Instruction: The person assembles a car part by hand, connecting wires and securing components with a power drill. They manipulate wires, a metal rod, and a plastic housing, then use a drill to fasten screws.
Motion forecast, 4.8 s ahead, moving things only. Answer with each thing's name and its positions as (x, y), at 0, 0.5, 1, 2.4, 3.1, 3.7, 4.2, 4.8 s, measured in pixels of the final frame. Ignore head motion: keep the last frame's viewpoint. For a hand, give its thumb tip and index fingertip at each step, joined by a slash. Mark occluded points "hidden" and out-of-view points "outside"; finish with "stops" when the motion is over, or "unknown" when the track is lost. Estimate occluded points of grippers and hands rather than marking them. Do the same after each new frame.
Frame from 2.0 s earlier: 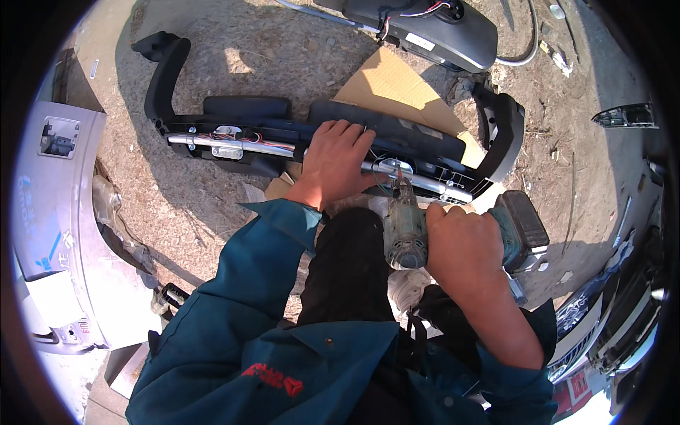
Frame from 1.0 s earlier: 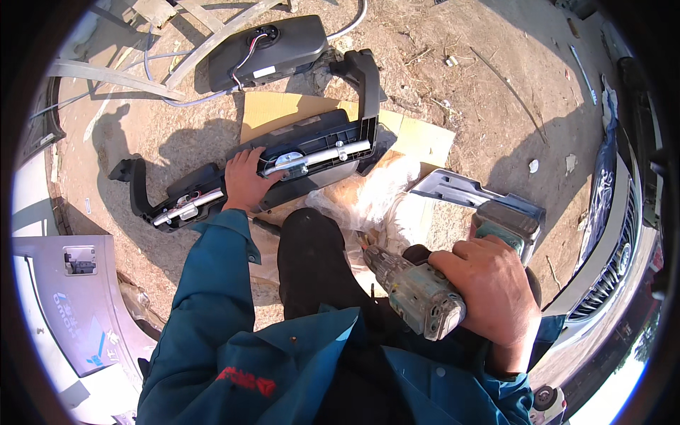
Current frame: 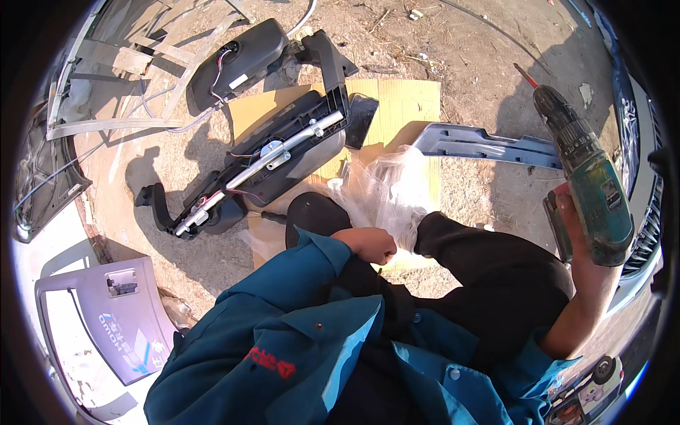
teal cordless drill: (593, 183) (580, 186) (567, 179) (397, 203) (316, 204) (299, 200) (280, 189) (280, 188)
small silver screw: hidden hidden hidden (316, 190) (295, 170) (284, 163) hidden hidden
left hand: (381, 261)/(383, 259) (390, 207)/(389, 205) (369, 178)/(363, 174) (307, 194)/(315, 186) (287, 171)/(294, 171) (287, 167)/(294, 159) (285, 162)/(293, 155) (258, 198)/(268, 186)
right hand: (565, 203)/(575, 185) (557, 209)/(574, 190) (551, 214)/(577, 191) (412, 238)/(397, 198) (339, 214)/(328, 191) (324, 203)/(313, 184) (297, 187)/(295, 173) (296, 185)/(295, 173)

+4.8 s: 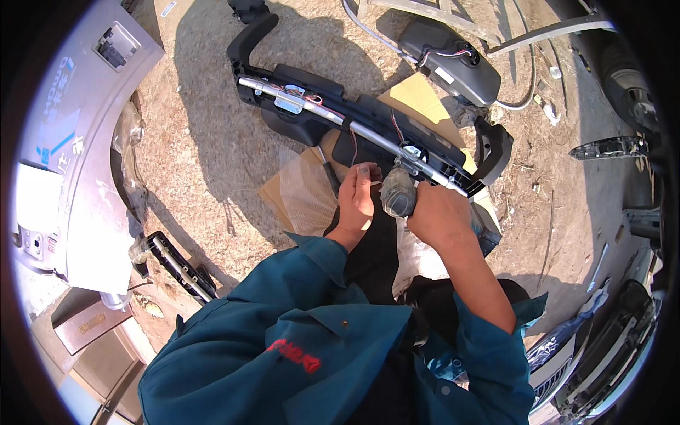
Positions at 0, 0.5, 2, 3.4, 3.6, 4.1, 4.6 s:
teal cordless drill: (399, 192) (401, 193) (397, 183) (452, 220) (433, 215) (425, 208) (425, 206)
left hand: (371, 170)/(380, 168) (408, 189)/(398, 173) (379, 152)/(373, 129) (376, 155)/(393, 124) (380, 157)/(397, 127) stops
right hand: (418, 211)/(422, 201) (414, 209)/(421, 203) (416, 202)/(418, 196) (463, 240)/(466, 228) (442, 237)/(446, 219) (431, 227)/(437, 211) (429, 225)/(436, 208)

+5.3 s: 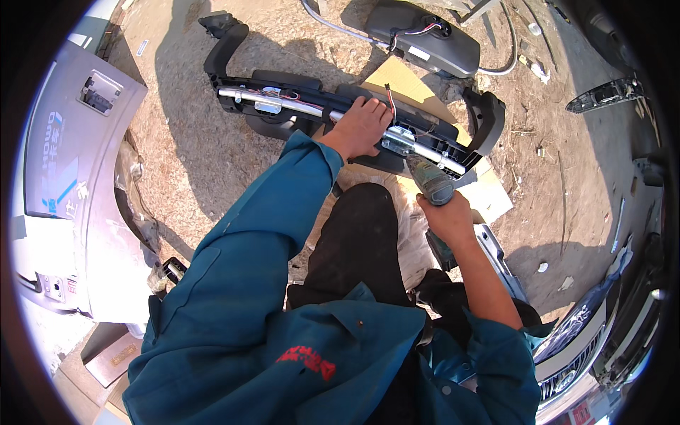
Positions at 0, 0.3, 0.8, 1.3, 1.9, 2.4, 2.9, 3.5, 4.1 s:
teal cordless drill: (432, 182) (432, 181) (431, 179) (429, 181) (416, 180) (415, 184) (506, 215) (564, 265) (553, 239)
left hand: (374, 149)/(387, 114) (373, 149)/(385, 115) (374, 149)/(386, 114) (375, 149)/(387, 111) (397, 161)/(400, 147) (401, 159)/(406, 149) (411, 189)/(406, 187) (412, 215)/(414, 211) (403, 166)/(400, 162)
right hand: (419, 198)/(431, 190) (406, 190)/(413, 201) (411, 190)/(415, 201) (409, 194)/(415, 205) (413, 198)/(423, 197) (409, 199)/(424, 198) (486, 236)/(496, 217) (538, 269)/(539, 263) (524, 253)/(533, 234)

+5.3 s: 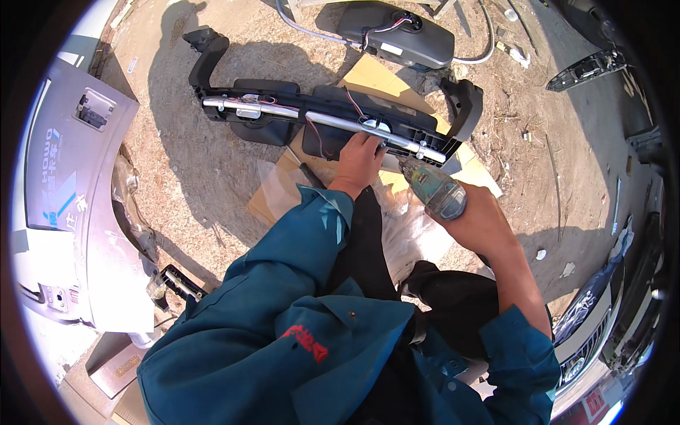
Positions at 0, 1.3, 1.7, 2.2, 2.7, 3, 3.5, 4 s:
teal cordless drill: (436, 190) (407, 178) (401, 180) (404, 175) (408, 171) (405, 168) (402, 175) (438, 203)
left hand: (383, 151)/(379, 141) (383, 151)/(382, 143) (382, 153)/(382, 146) (374, 152)/(371, 136) (352, 143)/(343, 94) (353, 143)/(344, 95) (355, 143)/(346, 96) (352, 139)/(340, 97)
right hand: (434, 208)/(442, 194) (419, 197)/(423, 176) (417, 198)/(423, 181) (417, 191)/(419, 169) (418, 189)/(422, 177) (418, 184)/(423, 175) (419, 182)/(423, 173) (452, 220)/(452, 200)

